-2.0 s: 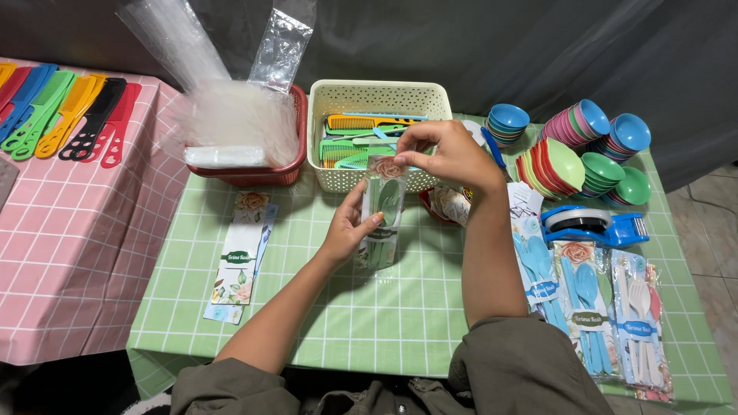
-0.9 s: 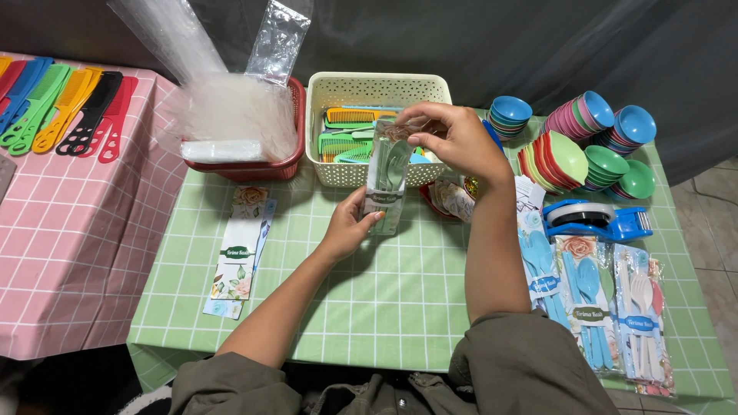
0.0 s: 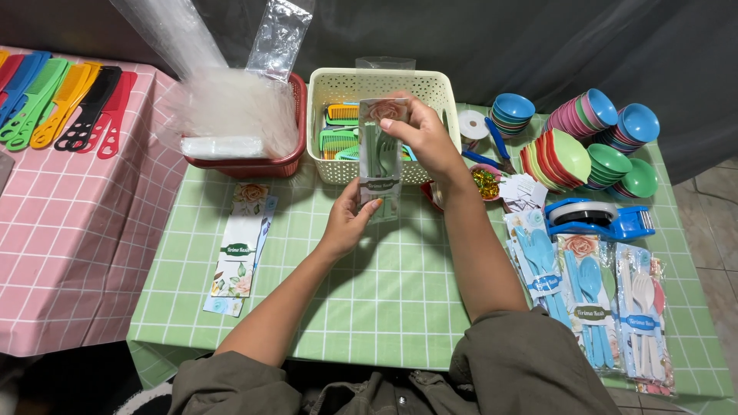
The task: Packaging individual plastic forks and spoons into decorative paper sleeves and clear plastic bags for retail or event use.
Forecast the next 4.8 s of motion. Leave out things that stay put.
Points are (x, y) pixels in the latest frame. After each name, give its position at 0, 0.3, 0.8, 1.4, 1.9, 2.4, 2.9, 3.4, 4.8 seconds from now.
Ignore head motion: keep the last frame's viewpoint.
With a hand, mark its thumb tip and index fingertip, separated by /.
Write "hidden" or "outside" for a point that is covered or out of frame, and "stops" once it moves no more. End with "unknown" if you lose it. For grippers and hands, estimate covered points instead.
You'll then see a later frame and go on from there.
bagged green cutlery set on floral card: (382, 159) (392, 154) (386, 145) (385, 149) (385, 149) (396, 153) (407, 159) (411, 177) (405, 258)
left hand: (379, 202)/(374, 171) (380, 209)/(376, 173) (380, 205)/(374, 173) (380, 205)/(374, 172) (373, 205)/(368, 178) (379, 210)/(378, 182) (387, 216)/(391, 188) (387, 211)/(398, 204) (367, 196)/(361, 168)
right hand: (382, 124)/(376, 101) (396, 115)/(390, 100) (392, 108)/(391, 82) (392, 121)/(386, 84) (393, 114)/(390, 101) (388, 112)/(393, 88) (437, 72)/(407, 87) (418, 110)/(436, 112) (412, 189)/(410, 180)

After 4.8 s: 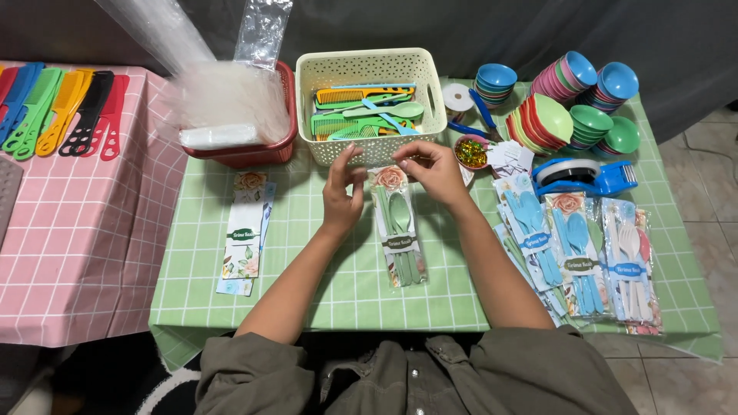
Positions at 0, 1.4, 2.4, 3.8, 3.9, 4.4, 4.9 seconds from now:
bagged green cutlery set on floral card: (399, 227) (415, 243) (413, 236) (410, 233) (408, 230) (405, 226) (404, 233)
left hand: (359, 173)/(351, 146) (396, 185)/(405, 181) (392, 177)/(397, 171) (382, 183)/(393, 178) (385, 182)/(390, 181) (385, 186)/(390, 177) (393, 189)/(394, 182)
right hand: (401, 162)/(397, 154) (428, 184)/(421, 182) (428, 185)/(428, 176) (387, 222)/(391, 195) (383, 230)/(386, 203) (407, 201)/(403, 182) (405, 203)/(402, 201)

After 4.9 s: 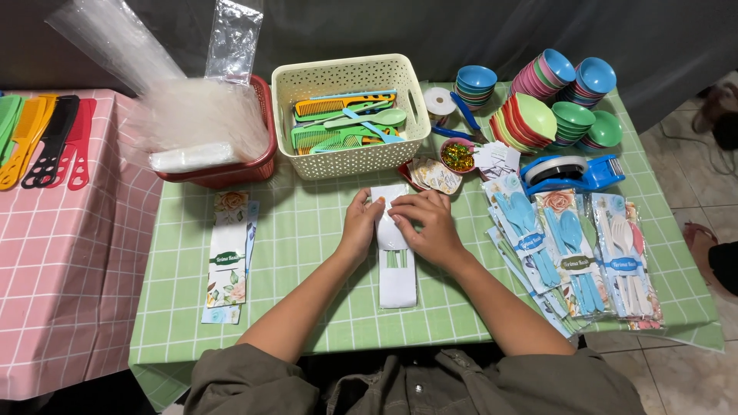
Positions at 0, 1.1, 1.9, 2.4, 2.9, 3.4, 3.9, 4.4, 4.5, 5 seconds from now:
bagged green cutlery set on floral card: (394, 247) (395, 243) (393, 241) (395, 241) (394, 234) (395, 242) (505, 245) (598, 242) (606, 252) (606, 252)
left hand: (380, 201)/(380, 194) (378, 199)/(378, 189) (376, 198)/(376, 188) (375, 197)/(375, 185) (365, 186)/(374, 174) (378, 196)/(372, 183) (387, 205)/(393, 198) (394, 221)/(387, 195) (395, 222)/(384, 193) (384, 216)/(369, 191)
right hand: (393, 216)/(390, 214) (388, 183)/(388, 178) (384, 202)/(380, 197) (386, 200)/(394, 175) (366, 231)/(378, 200) (389, 248)/(406, 194) (520, 290)/(511, 238) (577, 262)/(589, 239) (563, 255)/(574, 219) (386, 234)/(389, 198)

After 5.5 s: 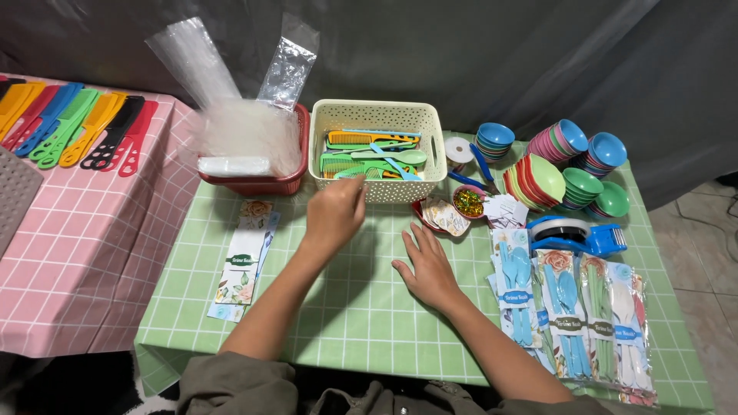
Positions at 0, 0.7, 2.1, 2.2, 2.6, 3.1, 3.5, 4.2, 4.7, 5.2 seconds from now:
clear plastic bag: hidden (291, 71) (391, 261) (392, 264) (405, 306) (400, 294) (400, 300) (400, 300) (400, 300) (392, 285)
floral card with dark green label and white cutlery: (243, 252) (243, 252) (243, 252) (243, 252) (243, 252) (249, 251) (283, 250) (429, 236) (427, 239) (416, 248)
left hand: (367, 191)/(366, 179) (298, 89)/(265, 62) (374, 204)/(370, 185) (372, 208)/(369, 185) (403, 244)/(402, 238) (263, 266)/(233, 247) (296, 272)/(266, 249) (404, 218)/(410, 210) (404, 229)/(405, 215) (393, 216)/(395, 211)
right hand: (393, 264)/(404, 235) (397, 262)/(406, 232) (404, 257)/(399, 267) (402, 256)/(396, 265) (416, 242)/(415, 243) (422, 240)/(421, 223) (426, 242)/(413, 237) (437, 233)/(435, 249) (428, 231)/(431, 253) (416, 245)/(417, 260)

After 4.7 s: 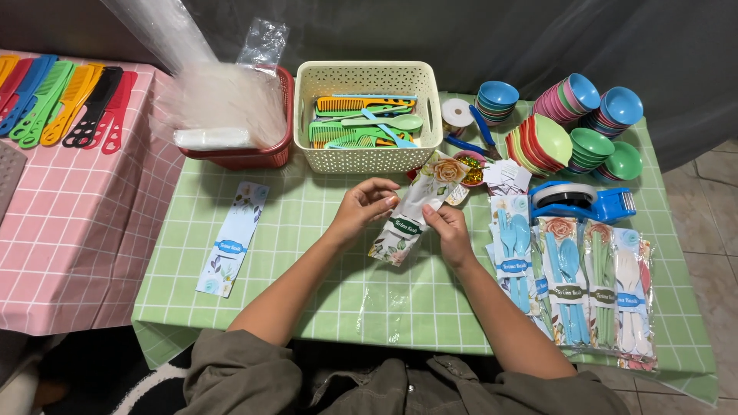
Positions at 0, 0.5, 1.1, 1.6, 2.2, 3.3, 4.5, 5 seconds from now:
clear plastic bag: (385, 272) (382, 259) (382, 264) (389, 273) (394, 277) (395, 289) (419, 286) (417, 284)
floral card with dark green label and white cutlery: (417, 210) (405, 218) (421, 208) (413, 211) (412, 215) (417, 232) (433, 209) (430, 210)
left hand: (395, 199)/(396, 184) (383, 187)/(385, 181) (385, 191)/(393, 184) (388, 195)/(398, 198) (393, 200)/(394, 204) (395, 219)/(392, 224) (367, 175)/(363, 170) (364, 191)/(373, 179)
right hand: (419, 201)/(422, 224) (408, 216)/(408, 232) (430, 211)/(428, 227) (423, 212)/(424, 229) (425, 206)/(414, 220) (427, 219)/(413, 232) (447, 201)/(436, 206) (445, 201)/(433, 206)

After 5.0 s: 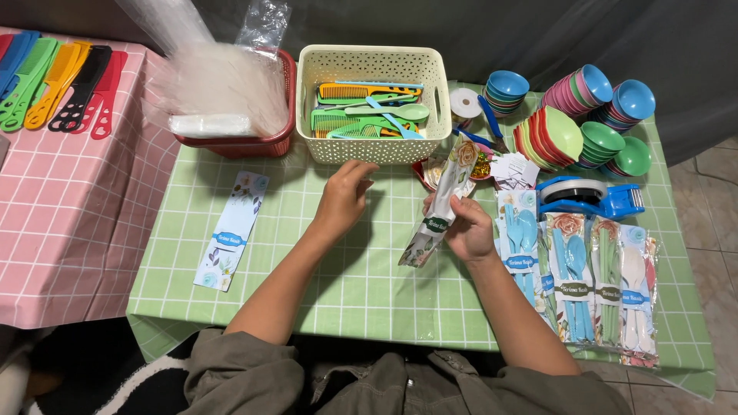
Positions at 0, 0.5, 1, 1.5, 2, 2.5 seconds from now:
clear plastic bag: (423, 280) (421, 280) (419, 280) (420, 279) (410, 276) (408, 276)
left hand: (369, 183)/(378, 170) (360, 187)/(371, 176) (384, 200)/(372, 176) (374, 185)/(379, 172) (389, 186)/(391, 176) (383, 179)/(385, 174)

